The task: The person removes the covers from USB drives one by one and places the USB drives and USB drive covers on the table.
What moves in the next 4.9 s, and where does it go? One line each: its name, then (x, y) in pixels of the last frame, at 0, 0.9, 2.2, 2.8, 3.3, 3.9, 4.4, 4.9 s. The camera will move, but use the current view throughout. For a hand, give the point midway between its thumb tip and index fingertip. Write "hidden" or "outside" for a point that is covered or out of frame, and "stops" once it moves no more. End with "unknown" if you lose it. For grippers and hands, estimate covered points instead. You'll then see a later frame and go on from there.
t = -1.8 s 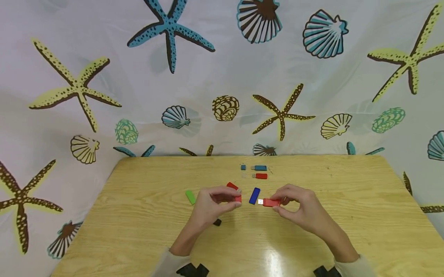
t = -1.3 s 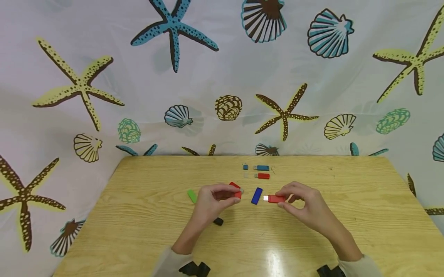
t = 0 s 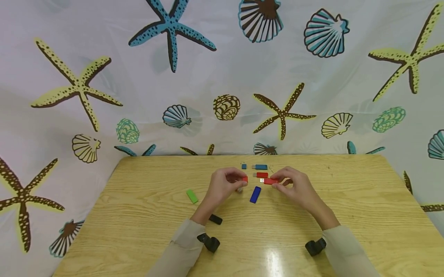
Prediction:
coral red USB drive: (270, 182) (264, 179) (263, 181) stops
left hand: (233, 175) (233, 174) (234, 177) (233, 177) (233, 177) (233, 180) (235, 186) (237, 192)
right hand: (255, 177) (251, 176) (249, 178) (250, 178) (250, 179) (244, 185) (242, 187) (242, 188)

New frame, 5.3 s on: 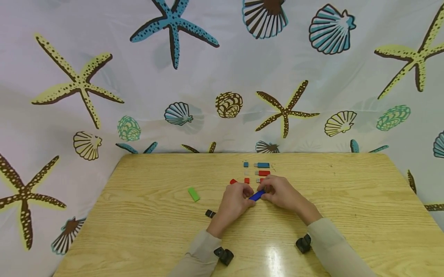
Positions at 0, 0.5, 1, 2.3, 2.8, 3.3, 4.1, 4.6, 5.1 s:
dark blue USB drive: (259, 195) (259, 195) (260, 195) (260, 194) (260, 196) (260, 197) (267, 194) (273, 190) (272, 190)
dark blue USB cap: (253, 199) (252, 198) (252, 195) (250, 194) (249, 196) (250, 196) (242, 193) (241, 191) (249, 187)
left hand: (240, 192) (240, 191) (239, 190) (238, 189) (238, 190) (238, 191) (231, 188) (230, 185) (237, 183)
right hand: (244, 189) (245, 189) (245, 189) (244, 190) (243, 191) (245, 192) (252, 189) (257, 186) (256, 185)

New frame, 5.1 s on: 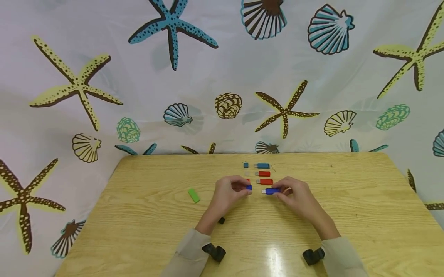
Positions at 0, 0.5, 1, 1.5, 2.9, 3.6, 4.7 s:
left hand: (237, 184) (240, 182) (237, 182) (235, 185) (234, 184) (228, 180) (209, 189)
right hand: (257, 186) (256, 185) (253, 184) (253, 185) (254, 186) (252, 185) (234, 195)

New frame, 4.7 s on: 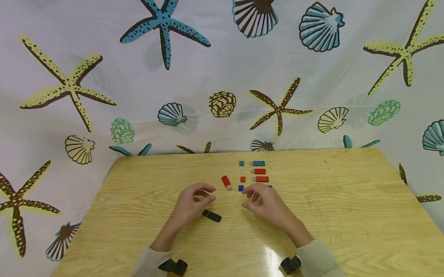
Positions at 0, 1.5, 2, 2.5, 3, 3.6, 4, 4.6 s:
black USB drive: (214, 217) (214, 216) (215, 214) (218, 212) (225, 210) (233, 208) (238, 207) (245, 206)
black USB cap: (205, 212) (205, 212) (205, 213) (208, 210) (215, 208) (223, 207) (228, 207) (234, 206)
left hand: (205, 188) (196, 204) (197, 205) (202, 204) (208, 202) (214, 201) (219, 200) (223, 199)
right hand: (230, 193) (204, 209) (206, 209) (208, 207) (214, 205) (221, 203) (226, 202) (231, 201)

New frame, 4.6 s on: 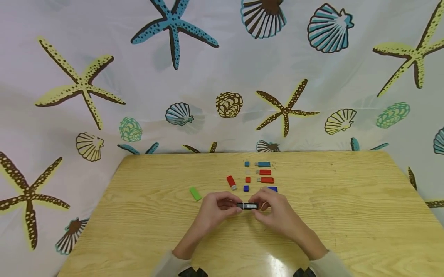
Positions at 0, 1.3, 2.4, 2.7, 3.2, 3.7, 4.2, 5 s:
black USB drive: (250, 206) (259, 205) (260, 208) (260, 208) (260, 207) (262, 207) (273, 198) (271, 197)
black USB cap: (239, 205) (249, 204) (250, 207) (250, 208) (249, 208) (248, 208) (244, 201) (245, 197)
left hand: (229, 199) (238, 198) (238, 201) (238, 201) (237, 201) (234, 199) (232, 196) (233, 191)
right hand: (236, 201) (245, 200) (247, 202) (247, 202) (247, 203) (251, 201) (259, 194) (258, 192)

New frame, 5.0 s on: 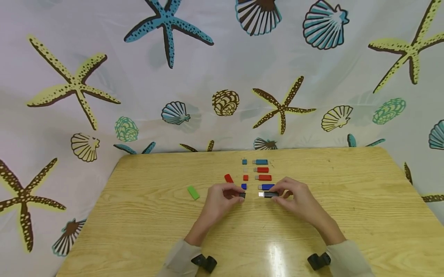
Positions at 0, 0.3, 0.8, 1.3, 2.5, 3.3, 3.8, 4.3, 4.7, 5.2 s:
left hand: (231, 189) (233, 188) (233, 189) (233, 189) (231, 189) (217, 185) (213, 180) (212, 176) (213, 173) (214, 173)
right hand: (255, 190) (255, 188) (253, 189) (254, 190) (254, 187) (241, 184) (229, 181) (221, 178) stops

